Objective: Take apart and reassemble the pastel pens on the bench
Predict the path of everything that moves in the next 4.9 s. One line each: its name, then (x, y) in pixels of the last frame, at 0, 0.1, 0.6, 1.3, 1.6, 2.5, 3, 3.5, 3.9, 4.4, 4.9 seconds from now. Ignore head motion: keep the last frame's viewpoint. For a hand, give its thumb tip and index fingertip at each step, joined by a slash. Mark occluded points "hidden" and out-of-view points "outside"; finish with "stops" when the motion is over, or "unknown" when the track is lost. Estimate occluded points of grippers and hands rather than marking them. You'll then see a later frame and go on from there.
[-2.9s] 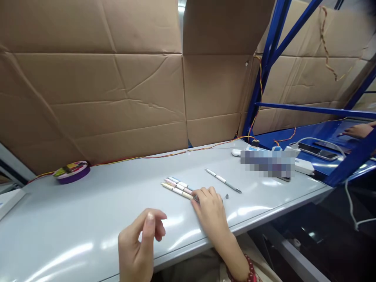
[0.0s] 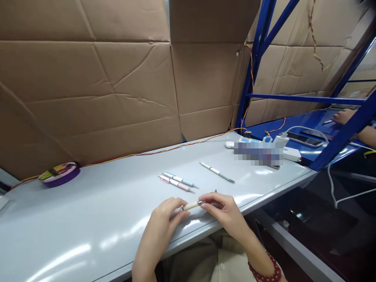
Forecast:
cream pen: (181, 209) (183, 211) (184, 210) (185, 209) (184, 209) (184, 209) (184, 210) (186, 207) (181, 212) (170, 218) (171, 219)
small silver pen tip: (200, 203) (203, 205) (203, 202) (203, 201) (201, 204) (202, 204) (202, 206) (208, 207) (213, 208) (195, 218) (195, 220)
left hand: (188, 210)/(190, 213) (190, 211)/(192, 215) (190, 210)/(192, 214) (190, 209)/(190, 214) (188, 211)/(188, 215) (188, 210)/(190, 213) (187, 210)/(189, 213) (188, 208)/(187, 206) (118, 215)/(126, 206) (136, 215)/(141, 226) (136, 211)/(143, 225)
right hand: (202, 204)/(198, 202) (202, 204)/(200, 205) (204, 203)/(199, 202) (202, 205)/(197, 196) (200, 205)/(198, 205) (203, 204)/(199, 204) (200, 208)/(197, 205) (202, 204)/(203, 211) (206, 209)/(205, 208) (185, 220)/(184, 220) (182, 229)/(181, 217)

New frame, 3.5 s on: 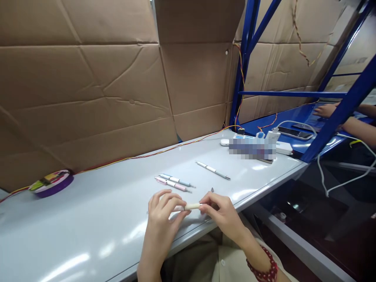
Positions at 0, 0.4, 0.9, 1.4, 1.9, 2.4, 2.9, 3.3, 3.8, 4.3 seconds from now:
cream pen: (182, 208) (176, 212) (166, 219) (167, 220) (169, 217) (217, 175) (213, 173) stops
pink pen: (172, 184) (172, 184) (172, 184) (172, 184) (172, 184) (172, 184) (172, 184) (173, 184) (179, 192) (177, 198)
small silver pen tip: (204, 205) (209, 206) (192, 217) (192, 219) (208, 204) (221, 191) (232, 180) stops
left hand: (185, 208)/(184, 206) (113, 221)/(121, 211) (132, 219)/(138, 230) (132, 215)/(140, 229) (140, 209)/(144, 221) (147, 204)/(146, 205) (146, 204)/(147, 205) (143, 205)/(141, 206) (179, 206)/(180, 191) (176, 203)/(178, 198)
right hand: (199, 203)/(201, 209) (203, 207)/(201, 206) (183, 220)/(182, 220) (180, 229)/(178, 217) (191, 224)/(184, 215) (230, 182)/(226, 177) (192, 193)/(188, 189) (190, 190)/(188, 191) (196, 200)/(194, 197) (194, 199)/(192, 199)

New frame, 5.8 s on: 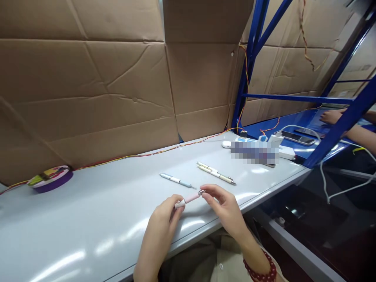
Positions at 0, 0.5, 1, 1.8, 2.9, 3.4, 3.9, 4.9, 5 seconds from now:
pink pen: (183, 203) (183, 205) (184, 205) (184, 206) (185, 208) (185, 208) (190, 211) (157, 225) (156, 227)
small silver pen tip: (201, 193) (203, 198) (205, 200) (206, 202) hidden (206, 200) (201, 209) (188, 233) (186, 235)
left hand: (182, 205)/(185, 210) (180, 207)/(187, 207) (183, 208)/(189, 206) (183, 207)/(189, 210) (185, 210)/(190, 211) (186, 210)/(190, 211) (188, 212)/(187, 201) (127, 214)/(151, 227) (122, 217)/(148, 230)
right hand: (204, 194)/(200, 190) (205, 198)/(202, 200) (205, 196)/(208, 207) (205, 202)/(199, 201) (205, 199)/(207, 208) (205, 202)/(204, 202) (209, 192)/(216, 207) (216, 191)/(213, 203) (215, 190)/(213, 202)

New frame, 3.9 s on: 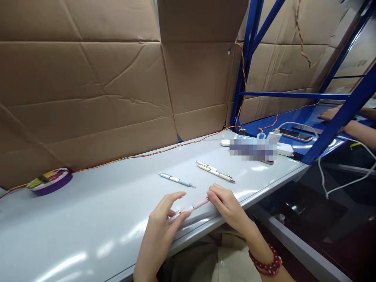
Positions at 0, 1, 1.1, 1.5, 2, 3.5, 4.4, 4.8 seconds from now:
pink pen: (189, 209) (157, 224) (156, 226) (157, 225) (164, 215) (160, 223) stops
small silver pen tip: (202, 206) (189, 232) (186, 233) (188, 232) (192, 226) (191, 221) stops
left hand: (187, 211)/(186, 199) (126, 214)/(151, 227) (121, 217)/(147, 229) (124, 214)/(150, 229) (142, 201)/(151, 204) (130, 222)/(148, 228) (130, 222)/(148, 227) (133, 220)/(148, 227)
right hand: (208, 190)/(215, 205) (215, 189)/(212, 201) (214, 188)/(212, 200) (210, 189)/(210, 201) (209, 190)/(210, 202) (206, 192)/(210, 204) (204, 194)/(201, 194) (207, 196)/(198, 198)

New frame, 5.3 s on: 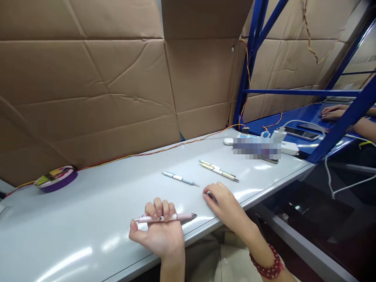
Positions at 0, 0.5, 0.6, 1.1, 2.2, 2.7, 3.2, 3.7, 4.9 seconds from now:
pink pen: (164, 219) (172, 217) (172, 217) (175, 213) (208, 172) stops
light blue pen: (179, 179) (179, 179) (179, 179) (179, 179) (179, 181) (182, 202) stops
small silver pen tip: (194, 215) (200, 223) (200, 223) (202, 215) (225, 180) stops
small silver pen tip: (209, 194) (206, 200) (205, 202) (207, 217) hidden (195, 199) (203, 195) hidden hidden
left hand: (134, 218)/(152, 224) (145, 206)/(153, 213) (141, 211)/(151, 215) (146, 207)/(153, 211) (163, 200)/(169, 198) (180, 204)/(184, 213) unknown
right hand: (207, 194)/(205, 198) (208, 197)/(206, 200) (208, 205)/(207, 207) (208, 217)/(204, 219) (190, 192)/(188, 194) (201, 199)/(197, 199) (207, 196)/(201, 196) (197, 191)/(201, 203) (199, 190)/(202, 197)

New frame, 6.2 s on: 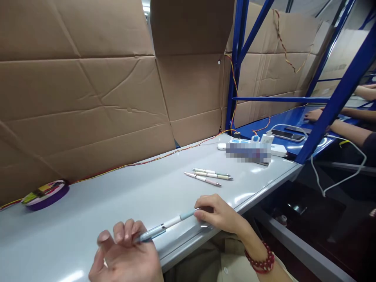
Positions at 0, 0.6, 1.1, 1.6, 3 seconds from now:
cream pen: (213, 175) (213, 175) (213, 175) (204, 172) (188, 180)
pink pen: (202, 179) (202, 179) (202, 179) (200, 176) (192, 183)
light blue pen: (169, 224) (162, 233) (165, 226) (198, 178) (187, 187)
pale green pen: (211, 172) (211, 172) (211, 172) (203, 168) (185, 176)
small silver pen tip: hidden (190, 225) hidden hidden (205, 184)
left hand: (107, 244)/(109, 239) (129, 237)/(139, 244) (125, 233)/(142, 228) (138, 218)/(141, 215) (273, 250)/(268, 257)
right hand: (194, 215)/(198, 224) (205, 200)/(196, 205) (185, 230)/(179, 225) (207, 187)/(209, 170) (213, 133)/(209, 131)

